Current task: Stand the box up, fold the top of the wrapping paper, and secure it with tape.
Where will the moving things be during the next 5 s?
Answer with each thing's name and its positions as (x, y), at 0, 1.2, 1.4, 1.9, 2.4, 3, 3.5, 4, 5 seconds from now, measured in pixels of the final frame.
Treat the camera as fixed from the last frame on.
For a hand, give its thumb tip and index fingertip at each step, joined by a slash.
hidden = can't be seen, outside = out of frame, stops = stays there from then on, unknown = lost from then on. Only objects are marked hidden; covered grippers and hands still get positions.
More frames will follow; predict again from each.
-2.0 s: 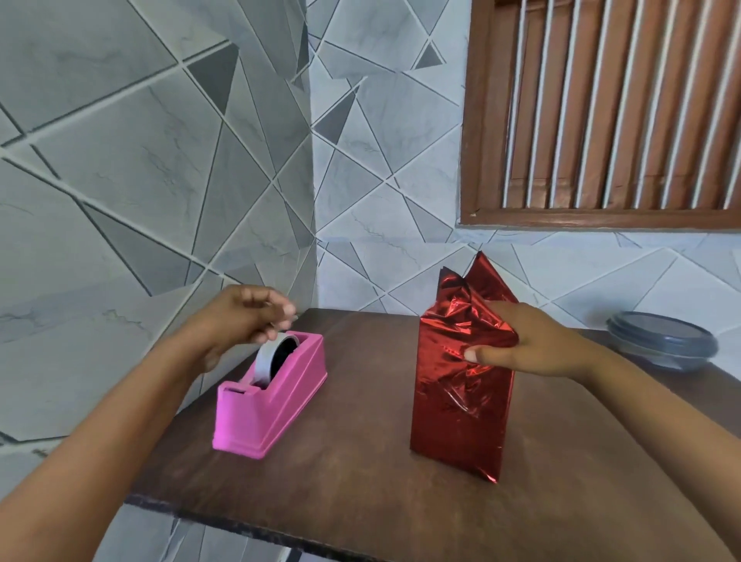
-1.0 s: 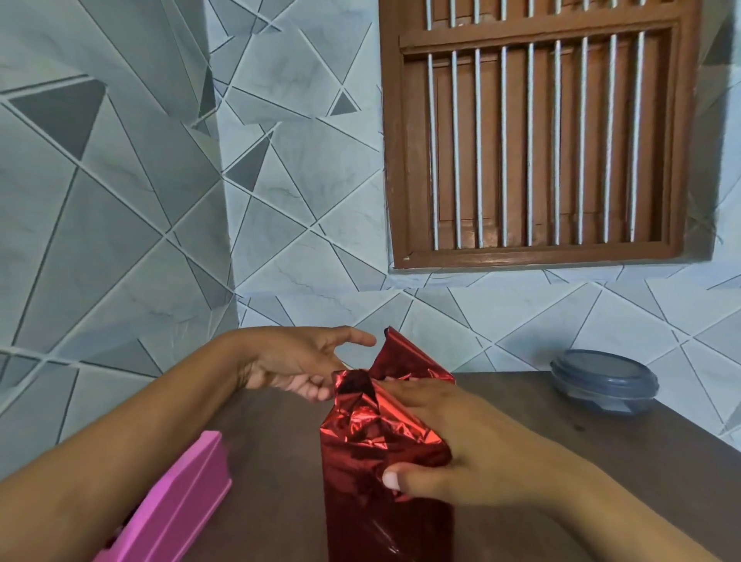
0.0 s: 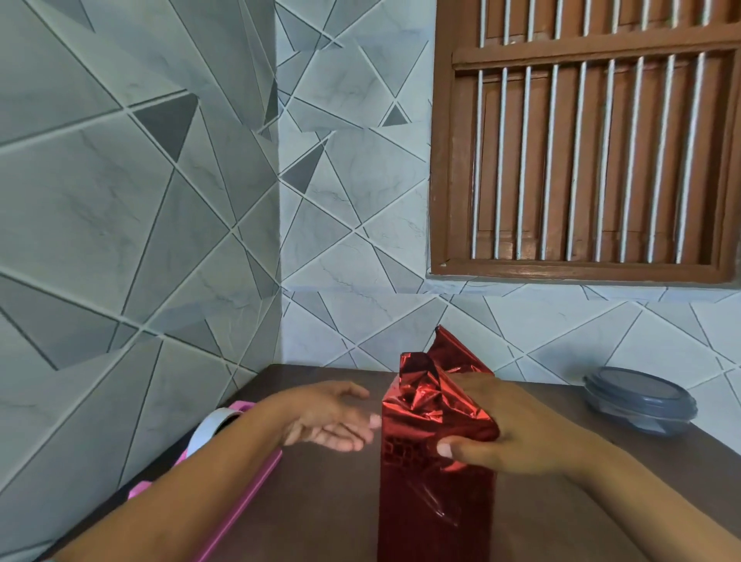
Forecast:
box wrapped in red foil paper: (437, 466) (451, 486) (442, 482) (455, 483) stops
left hand: (378, 430)/(376, 400) (429, 461)/(421, 363) (422, 457)/(413, 367) (432, 458)/(424, 365) (444, 404)/(434, 390) (440, 390)/(437, 375) (430, 377)/(465, 382) (438, 377)/(461, 369) (433, 388)/(450, 386)
right hand: (434, 442)/(415, 395) (440, 325)/(449, 351) (514, 285)/(488, 310) (522, 321)/(508, 342) (474, 404)/(488, 411) (476, 383)/(498, 374) (468, 383)/(491, 383) (470, 400)/(444, 372) (460, 452)/(445, 373)

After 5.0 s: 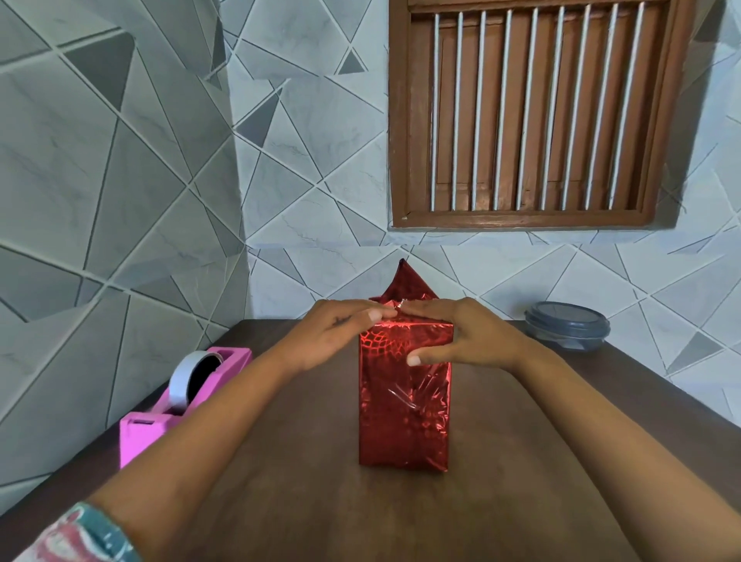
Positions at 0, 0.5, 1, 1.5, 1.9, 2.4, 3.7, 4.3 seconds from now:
piece of clear tape: hidden hidden hidden hidden (144, 402) (139, 429) (101, 429) (395, 290)
left hand: (383, 310)/(399, 311) (271, 278)/(289, 294) (157, 404)/(147, 418) (162, 393)/(154, 404) (132, 410)/(137, 410) (136, 440)/(129, 449) (100, 442)/(96, 450) (394, 287)/(398, 283)

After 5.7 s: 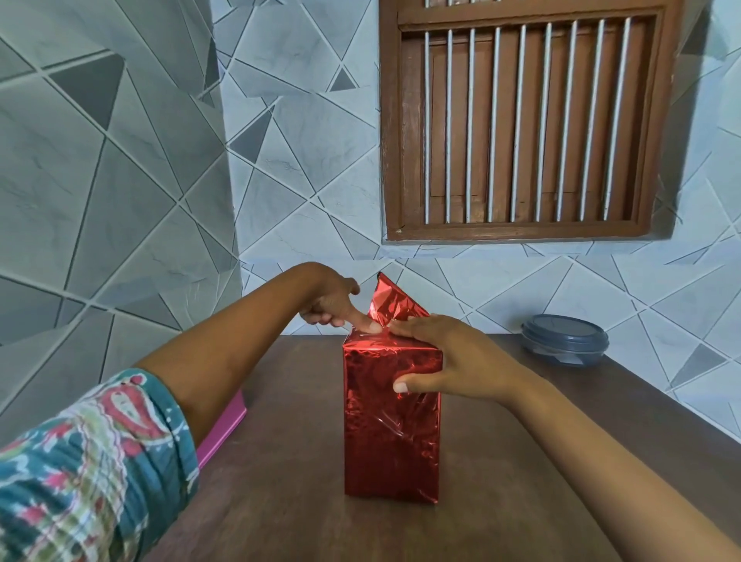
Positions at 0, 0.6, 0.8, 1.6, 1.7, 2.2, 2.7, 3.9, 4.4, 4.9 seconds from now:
left hand: (383, 327)/(361, 292) (365, 324)/(386, 328) (368, 329)/(393, 332) (335, 316)/(357, 323) (319, 303)/(333, 314) (337, 306)/(361, 306) (366, 345)/(381, 326) (119, 412)/(102, 434) (131, 433)/(131, 437) (114, 451)/(118, 448)
right hand: (392, 385)/(384, 320) (389, 381)/(388, 312) (390, 381)/(390, 311) (387, 379)/(389, 311) (387, 379)/(389, 311) (394, 381)/(390, 314) (399, 370)/(395, 324) (394, 380)/(385, 321) (394, 374)/(387, 321) (396, 371)/(387, 319)

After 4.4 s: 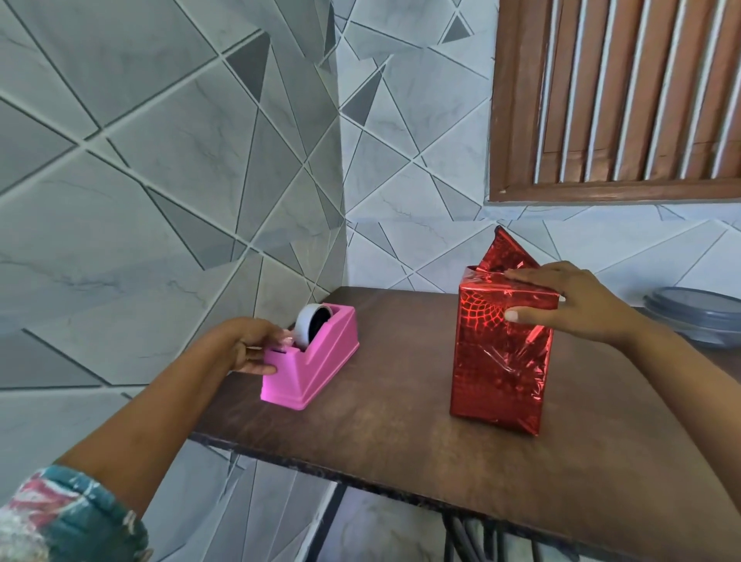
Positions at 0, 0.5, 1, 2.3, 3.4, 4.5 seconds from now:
box wrapped in red foil paper: (502, 350) (503, 351) (503, 350) (498, 348) (503, 349) (522, 343)
left hand: (287, 342)/(286, 346) (277, 353)/(278, 352) (268, 363)/(261, 372) (518, 275)/(514, 270) (493, 277)/(479, 245) (477, 312)/(489, 305)
right hand: (507, 318)/(500, 271) (508, 315)/(502, 269) (508, 317)/(500, 271) (500, 310)/(540, 225) (516, 311)/(521, 266) (583, 274)/(547, 271)

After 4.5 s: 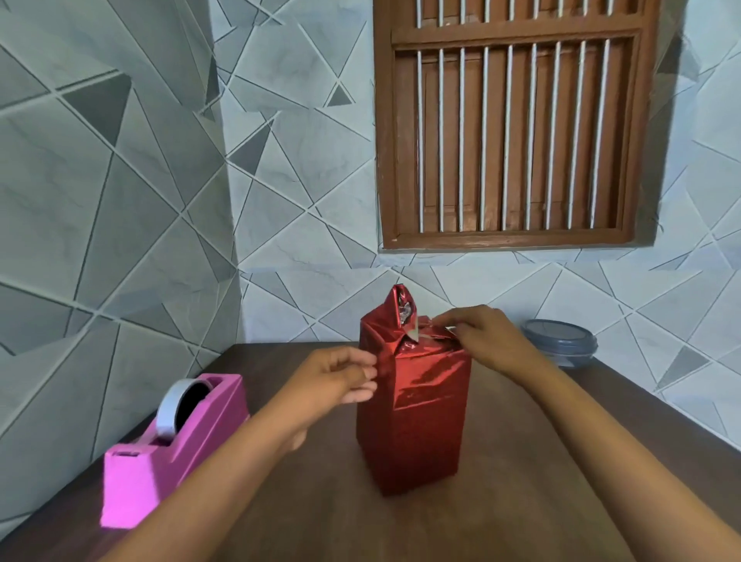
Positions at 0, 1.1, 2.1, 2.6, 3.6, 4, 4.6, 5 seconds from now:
left hand: (367, 373)/(379, 365) (383, 383)/(389, 329) (384, 384)/(390, 335) (385, 384)/(390, 333) (392, 356)/(397, 320) (390, 338)/(393, 334) (390, 331)/(406, 313) (386, 336)/(415, 330)
right hand: (459, 325)/(430, 322) (400, 265)/(403, 275) (391, 307)/(399, 282) (383, 283)/(404, 303) (406, 346)/(405, 329) (421, 338)/(429, 345) (425, 329)/(440, 312) (426, 318)/(417, 312)

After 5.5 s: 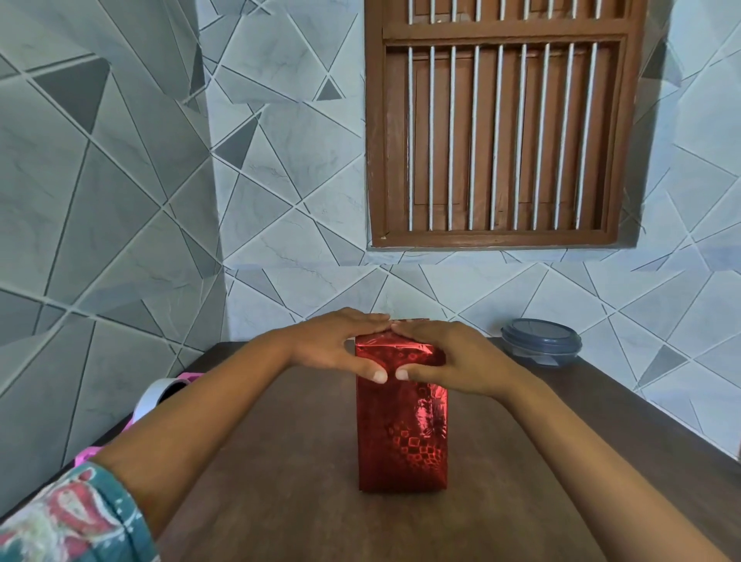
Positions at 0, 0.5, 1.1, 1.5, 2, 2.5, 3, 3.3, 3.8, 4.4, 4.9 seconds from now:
piece of clear tape: hidden hidden hidden hidden hidden hidden hidden (113, 429) (105, 450) (63, 496) (345, 293)
left hand: (388, 376)/(401, 319) (381, 385)/(386, 315) (378, 386)/(387, 320) (381, 393)/(387, 325) (288, 347)/(289, 321) (123, 417)/(103, 450) (128, 445)/(115, 456) (114, 422)/(117, 427) (93, 467)/(90, 465) (59, 501)/(37, 525) (343, 293)/(347, 295)

